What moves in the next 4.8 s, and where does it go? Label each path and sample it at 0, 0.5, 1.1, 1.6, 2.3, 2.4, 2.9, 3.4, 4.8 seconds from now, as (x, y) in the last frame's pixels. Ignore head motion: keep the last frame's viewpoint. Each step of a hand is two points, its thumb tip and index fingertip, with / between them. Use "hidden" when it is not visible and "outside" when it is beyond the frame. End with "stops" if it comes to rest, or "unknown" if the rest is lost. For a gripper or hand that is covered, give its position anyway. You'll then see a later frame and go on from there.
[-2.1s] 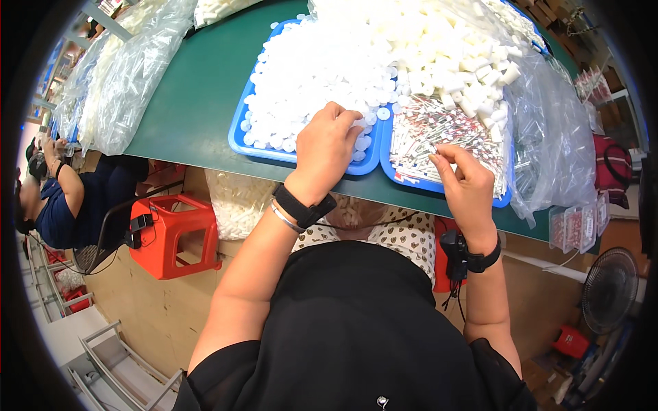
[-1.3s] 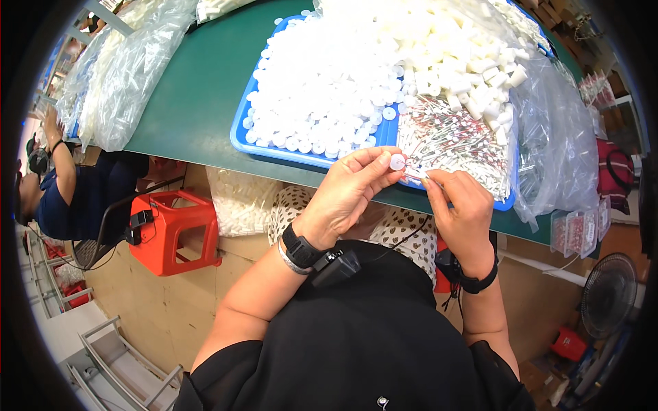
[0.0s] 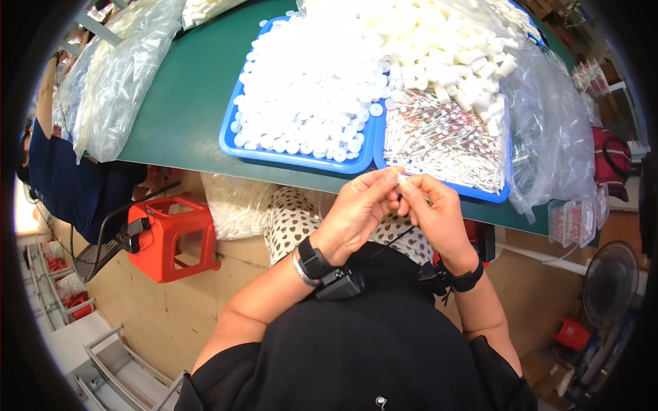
translucent white round cap: (399, 177) (385, 170) (378, 161) (375, 161) (384, 165) (372, 163) (366, 170) (395, 168) (394, 194)
thin pin with red wires: (402, 180) (395, 181) (387, 168) (385, 168) (389, 170) (383, 170) (376, 183) (403, 186) (425, 219)
thin white sleeve: hidden hidden (418, 186) (417, 185) (394, 174) (392, 175) (382, 189) (407, 194) hidden
white foam cylinder: hidden hidden hidden hidden hidden hidden (429, 83) (422, 174) (409, 205)
left hand: (389, 172)/(404, 175) (375, 164)/(387, 167) (367, 157)/(379, 152) (364, 156)/(376, 153) (372, 161)/(387, 154) (363, 158)/(379, 153) (355, 160)/(377, 159) (379, 154)/(406, 157) (407, 199)/(409, 189)
right hand: (408, 185)/(402, 192) (466, 158)/(463, 153) (422, 192)/(427, 186) (423, 190)/(426, 186) (401, 174)/(394, 177) (405, 154)/(403, 157) (422, 82)/(435, 81) (422, 181)/(423, 165) (519, 150)/(516, 140)

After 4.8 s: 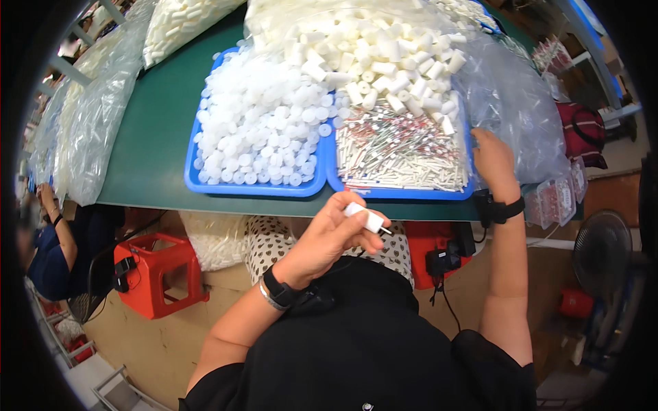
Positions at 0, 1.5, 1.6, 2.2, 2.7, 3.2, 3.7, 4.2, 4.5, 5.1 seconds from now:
translucent white round cap: (350, 210) (342, 221) (344, 214) (336, 208) (335, 213) (324, 212) (326, 237) (324, 240) hidden hidden
white foam cylinder: (366, 218) (353, 219) (357, 217) (345, 213) (342, 218) (335, 219) (332, 241) (332, 245) (318, 236) hidden
left hand: (362, 213)/(365, 203) (364, 221)/(375, 192) (358, 215)/(374, 190) (324, 195)/(357, 186) (322, 199)/(354, 187) (308, 209)/(340, 193) (316, 223)/(343, 214) (313, 223)/(345, 221) (305, 224)/(335, 223) (305, 189)/(306, 177)
right hand: (479, 143)/(475, 133) (359, 228)/(358, 214) (358, 227)/(357, 212) (342, 221)/(345, 205) (337, 223)/(342, 208) (331, 224)/(330, 218) (325, 248)/(325, 236) (331, 238)/(325, 247) (318, 238)/(317, 235) (378, 166)/(366, 158)

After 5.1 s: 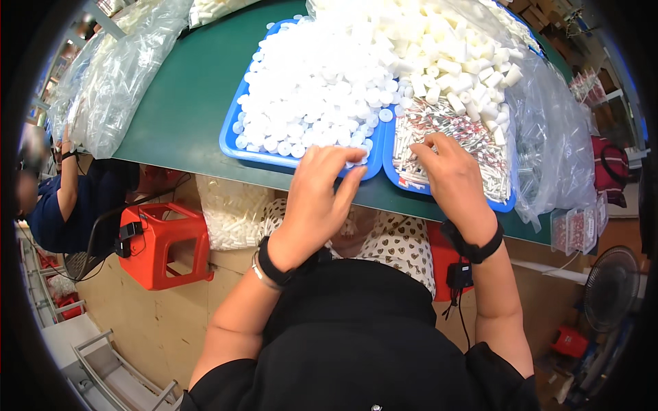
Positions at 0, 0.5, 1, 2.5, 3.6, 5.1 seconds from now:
translucent white round cap: hidden hidden hidden (387, 177) (401, 193) (384, 179)
thin pin with red wires: hidden hidden (435, 165) (413, 186) (406, 196) (393, 184)
left hand: (360, 172)/(363, 160) (363, 160)/(363, 156) (362, 160)/(364, 155) (376, 170)/(391, 162) (392, 191)/(405, 185) (375, 176)/(388, 165)
right hand: (434, 163)/(424, 152) (433, 165)/(442, 157) (436, 172)/(441, 170) (423, 194)/(427, 195) (409, 203)/(409, 203) (426, 199)/(429, 196)

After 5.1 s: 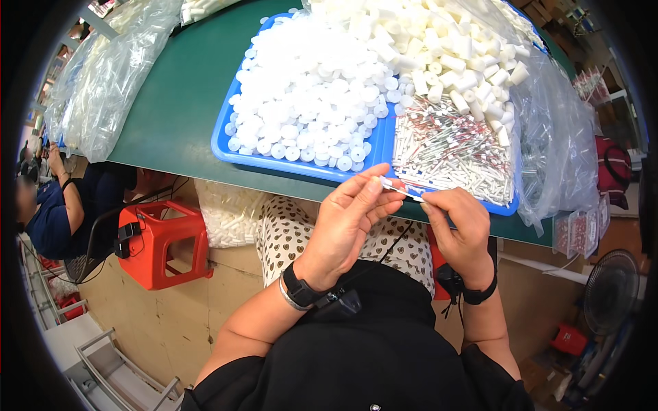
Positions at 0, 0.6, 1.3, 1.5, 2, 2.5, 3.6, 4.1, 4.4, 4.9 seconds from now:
translucent white round cap: (383, 182) (389, 191) hidden hidden hidden (402, 209) (379, 203) (371, 211) (380, 226) (379, 215)
thin pin with red wires: (393, 187) (399, 202) (440, 212) (436, 220) (418, 223) (423, 241) (417, 218) (410, 210) hidden hidden
thin white sleeve: (418, 198) (406, 208) (443, 216) (438, 225) (420, 228) hidden hidden hidden hidden hidden
white foam cylinder: hidden hidden (458, 180) (447, 196) (426, 204) (410, 224) (398, 210) (390, 211) (394, 227) (393, 218)
left hand: (374, 180)/(387, 167) (379, 189)/(394, 179) (423, 190)/(439, 178) (424, 200)/(439, 188) (413, 193)/(423, 198) (397, 206)/(411, 201) (391, 195)/(402, 203) (397, 216)/(397, 202) (408, 241)/(421, 203) (377, 198)/(407, 186)
right hand: (427, 204)/(430, 200) (492, 139)/(492, 136) (470, 183)/(461, 172) (454, 195)/(442, 186) (433, 207)/(424, 189) (419, 217)/(415, 209) (477, 216)/(482, 195) (408, 226)/(412, 207) (396, 235)/(394, 222) (389, 226)/(394, 209)

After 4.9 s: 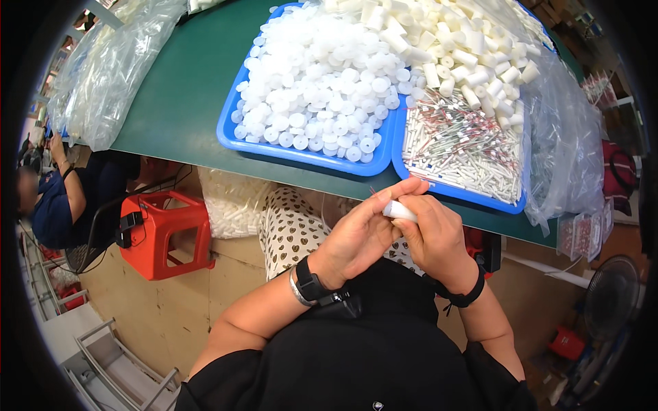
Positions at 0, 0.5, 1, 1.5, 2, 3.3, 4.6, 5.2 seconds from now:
translucent white round cap: (388, 209) (382, 203) (376, 207) (367, 217) hidden hidden hidden hidden
white foam cylinder: (402, 212) (393, 208) (384, 214) (375, 222) hidden hidden hidden hidden
translucent white round cap: hidden hidden hidden hidden hidden (394, 159) (409, 188) (398, 190)
thin pin with red wires: hidden hidden hidden hidden hidden (457, 169) (417, 191) (408, 200)
left hand: (387, 191)/(416, 180) (372, 184)/(405, 173) (361, 191)/(396, 185) (357, 197)/(395, 202) (328, 179)/(338, 171) (395, 160)/(399, 146) (399, 186)/(409, 177) (388, 183)/(401, 179)
right hand: (398, 219)/(403, 203) (390, 213)/(393, 198) (386, 217)/(377, 218) (368, 232)/(373, 217) (385, 235)/(393, 214) (459, 172)/(457, 163) (424, 199)/(425, 195) (434, 188)/(433, 185)

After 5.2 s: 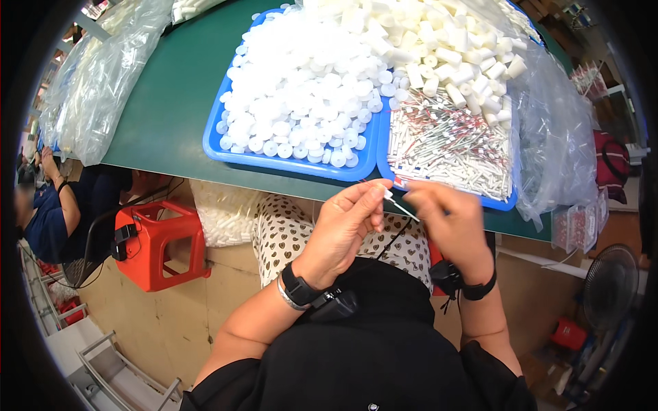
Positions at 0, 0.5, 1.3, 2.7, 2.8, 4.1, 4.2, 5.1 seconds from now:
translucent white round cap: (387, 193) (384, 191) (394, 190) (369, 177) (373, 178) (401, 216) (401, 214) (371, 201)
thin pin with red wires: (397, 203) (396, 200) (402, 196) (381, 189) (386, 190) hidden hidden (411, 216)
thin white sleeve: hidden hidden (411, 200) (391, 197) (397, 201) hidden hidden hidden
white foam cylinder: hidden hidden hidden (440, 116) (437, 131) (408, 232) (409, 224) (393, 209)
left hand: (375, 187)/(389, 182) (372, 184)/(386, 179) (386, 192)/(396, 178) (355, 174)/(379, 166) (360, 176)/(383, 167) (399, 220)/(407, 206) (405, 227)/(410, 202) (388, 191)/(398, 202)
right hand: (423, 190)/(422, 186) (453, 178)/(455, 173) (417, 198)/(407, 205) (446, 131)/(445, 109) (441, 146)/(440, 122) (417, 227)/(415, 217) (420, 230)/(418, 218) (491, 199)/(495, 182)

